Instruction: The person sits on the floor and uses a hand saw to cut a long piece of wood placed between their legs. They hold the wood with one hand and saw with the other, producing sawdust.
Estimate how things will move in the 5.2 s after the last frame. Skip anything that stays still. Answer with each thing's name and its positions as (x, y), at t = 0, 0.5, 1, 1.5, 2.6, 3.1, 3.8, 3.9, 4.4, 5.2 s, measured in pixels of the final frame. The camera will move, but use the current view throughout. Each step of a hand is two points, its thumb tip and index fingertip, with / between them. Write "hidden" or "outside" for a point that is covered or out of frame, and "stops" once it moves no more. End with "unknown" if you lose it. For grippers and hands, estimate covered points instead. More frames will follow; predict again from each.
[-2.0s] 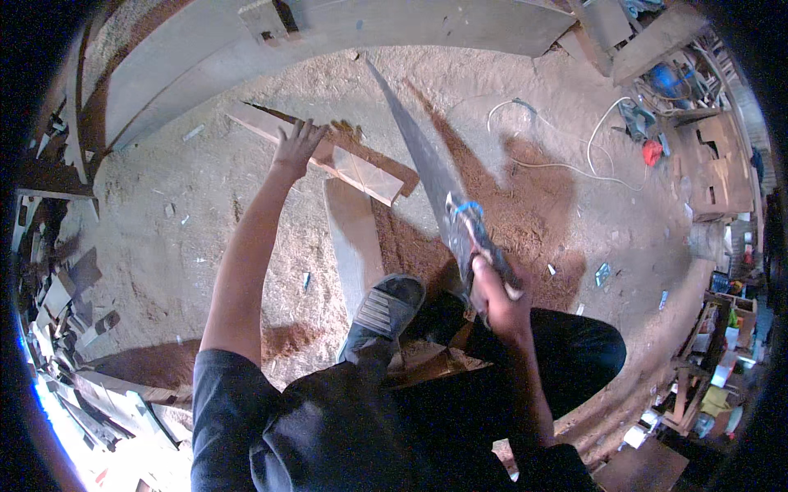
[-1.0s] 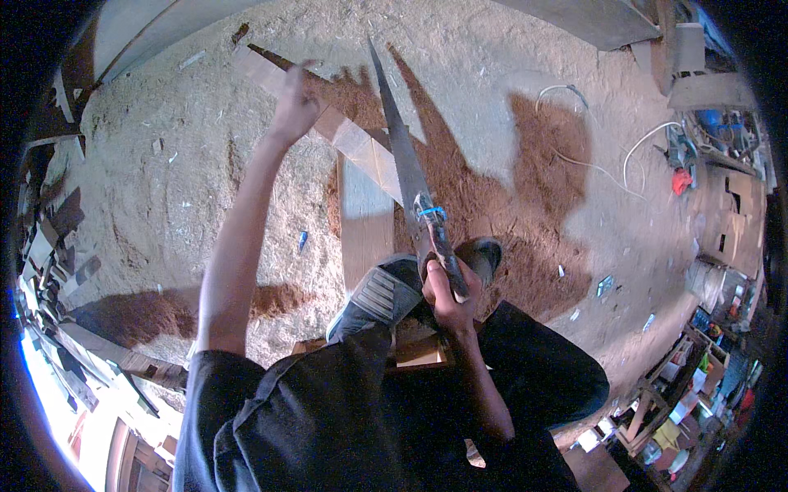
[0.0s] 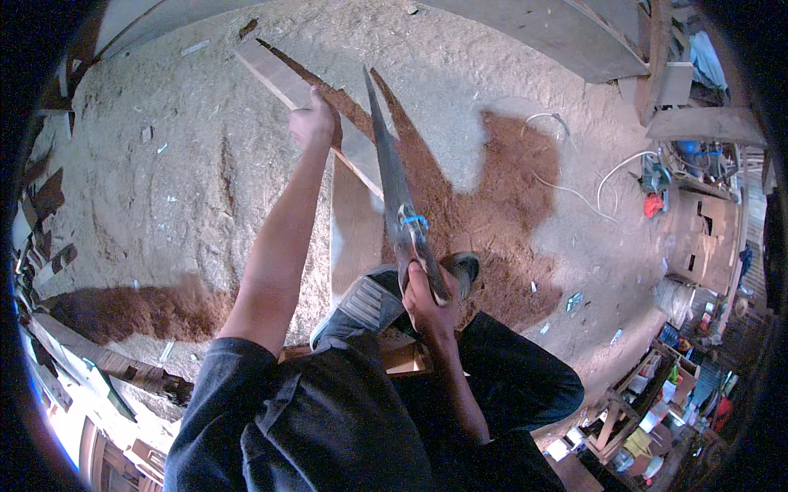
hand saw with blue tie on handle: (396, 199) (395, 218) (397, 217) (398, 217) (391, 167) (394, 165) (399, 223) (401, 244) (404, 253) (385, 170)
right hand: (407, 270)/(407, 267) (404, 288)/(402, 302) (404, 296)/(404, 297) (411, 290)/(407, 302) (392, 242)/(391, 246) (402, 233)/(402, 237) (406, 292)/(405, 293) (409, 314)/(408, 313) (411, 319)/(411, 314) (383, 233)/(382, 245)

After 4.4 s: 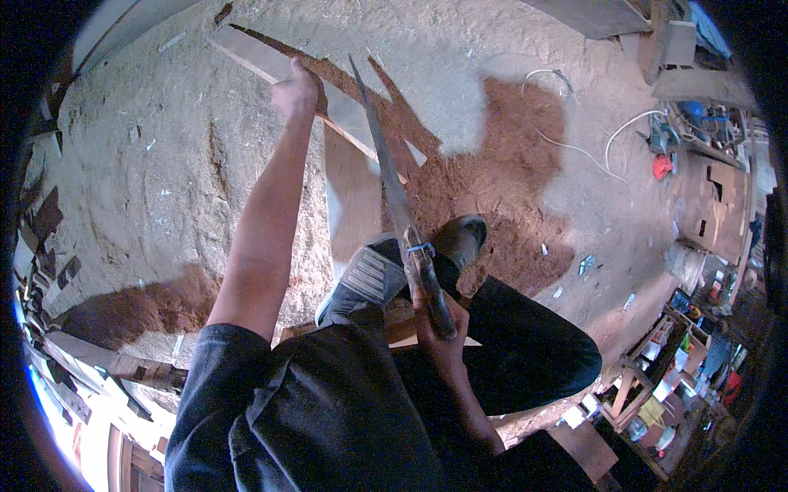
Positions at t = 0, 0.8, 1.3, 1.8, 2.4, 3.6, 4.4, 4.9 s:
hand saw with blue tie on handle: (401, 219) (374, 133) (377, 137) (371, 149) (387, 189) (391, 180) (396, 189) (382, 155)
right hand: (414, 289)/(414, 284) (378, 200)/(378, 212) (383, 204)/(383, 206) (384, 224)/(383, 227) (402, 268)/(403, 272) (403, 244)/(403, 252) (410, 261)/(410, 265) (390, 216)/(389, 221)

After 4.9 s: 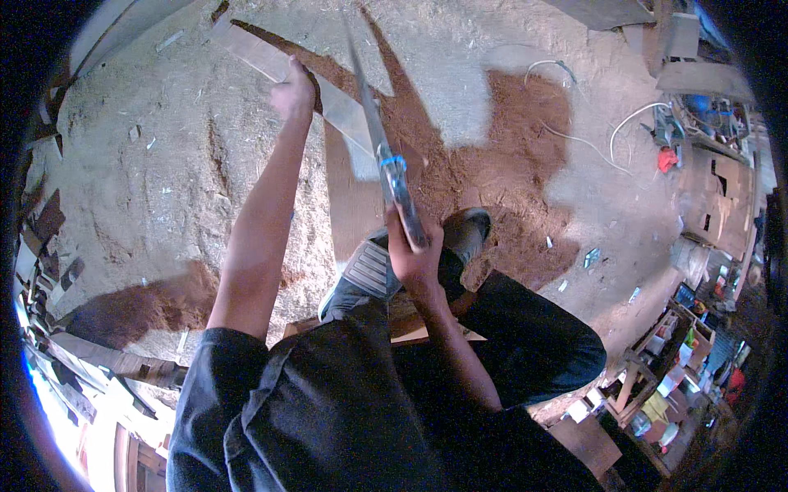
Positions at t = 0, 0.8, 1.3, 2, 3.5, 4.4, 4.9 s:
hand saw with blue tie on handle: (382, 148) (436, 147) (523, 148) (518, 152) (420, 171) (437, 145) (438, 142)
long marked wooden beam: (313, 90) (301, 100) (235, 97) (215, 60) (296, 101) (312, 116) (299, 119)
left hand: (297, 57)/(289, 90) (276, 72)/(277, 99) (140, 106)/(170, 77) (158, 46)/(172, 46) (241, 78)/(262, 89) (391, 109)/(372, 67) (398, 111)/(379, 78)
right hand: (392, 210)/(391, 215) (437, 217)/(435, 219) (521, 220)/(510, 217) (517, 217)/(517, 197) (435, 244)/(437, 245) (438, 210)/(438, 211) (436, 211)/(435, 211)

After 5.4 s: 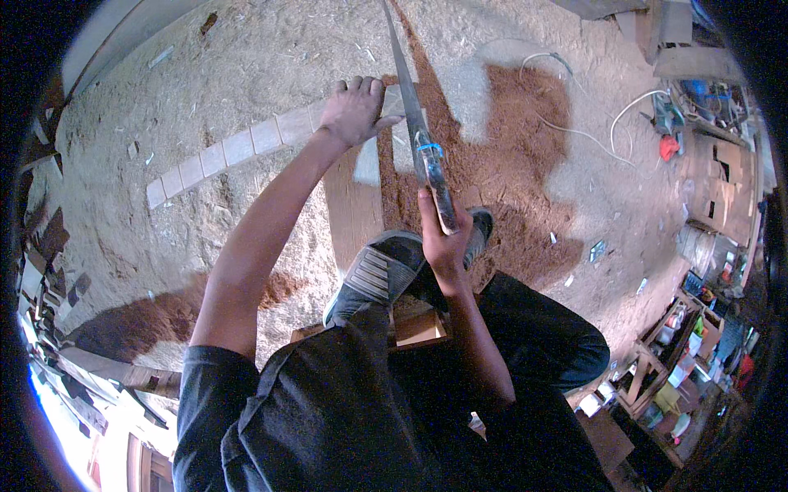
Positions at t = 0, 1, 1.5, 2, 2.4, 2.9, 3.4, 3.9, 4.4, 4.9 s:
hand saw with blue tie on handle: (417, 130) (412, 136) (397, 159) (388, 160) (390, 159) (391, 166) (387, 170) (392, 180) (381, 166) (386, 165)
long marked wooden beam: (281, 132) (278, 131) (294, 128) (314, 117) stops
left hand: (398, 118)/(374, 88) (224, 143)/(249, 136) (247, 120)/(262, 119) (279, 95)/(285, 99) (285, 89)/(289, 108) (288, 88)/(285, 120) (295, 82)/(285, 120) (307, 87)/(286, 120) stops
right hand: (425, 195)/(423, 197) (424, 202)/(425, 213) (423, 231)/(423, 231) (407, 227)/(406, 236) (407, 226)/(408, 226) (409, 232)/(408, 243) (402, 234)/(401, 240) (399, 239)/(400, 246) (391, 234)/(393, 241) (396, 229)/(396, 233)

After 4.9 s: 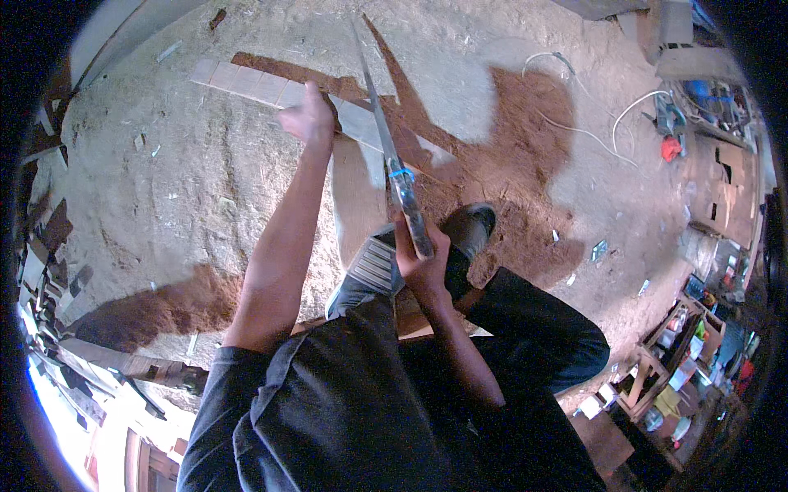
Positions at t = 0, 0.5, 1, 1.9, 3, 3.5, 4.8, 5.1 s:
left hand: (313, 82)/(290, 110) (311, 83)/(288, 113) (311, 82)/(287, 109) (378, 130)/(343, 95) (378, 130)/(344, 96) (380, 131)/(346, 94) (380, 162)/(368, 115) (383, 167)/(374, 116)
right hand: (400, 220)/(400, 224) (400, 226)/(401, 229) (402, 220)/(403, 221) (405, 229)/(407, 241) (405, 232)/(407, 240) (403, 234)/(406, 241) (404, 225)/(405, 230) (404, 226)/(406, 233)

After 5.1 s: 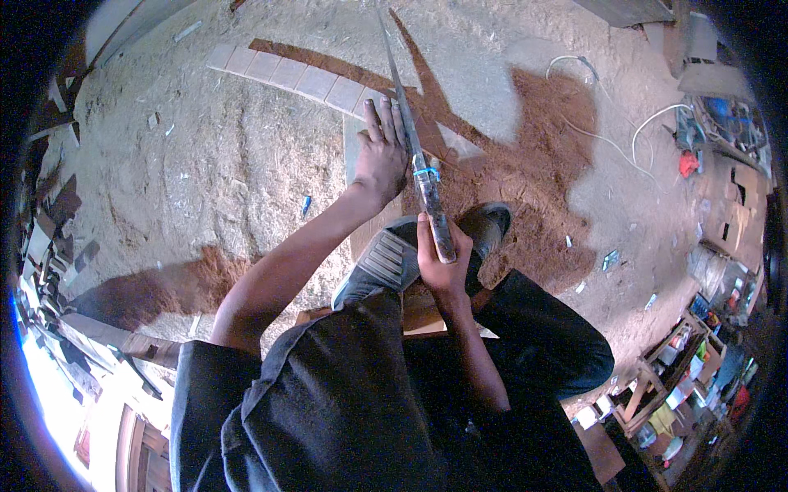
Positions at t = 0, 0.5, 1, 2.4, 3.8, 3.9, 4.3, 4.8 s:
hand saw with blue tie on handle: (417, 153) (421, 165) (419, 157) (418, 149) (421, 168) (413, 153) (419, 144) (420, 164)
left hand: (400, 158)/(394, 106) (399, 162)/(392, 107) (405, 164)/(395, 107) (402, 157)/(392, 105) (381, 132)/(370, 85) (384, 132)/(373, 83) (381, 119)/(373, 82) (378, 130)/(368, 82)

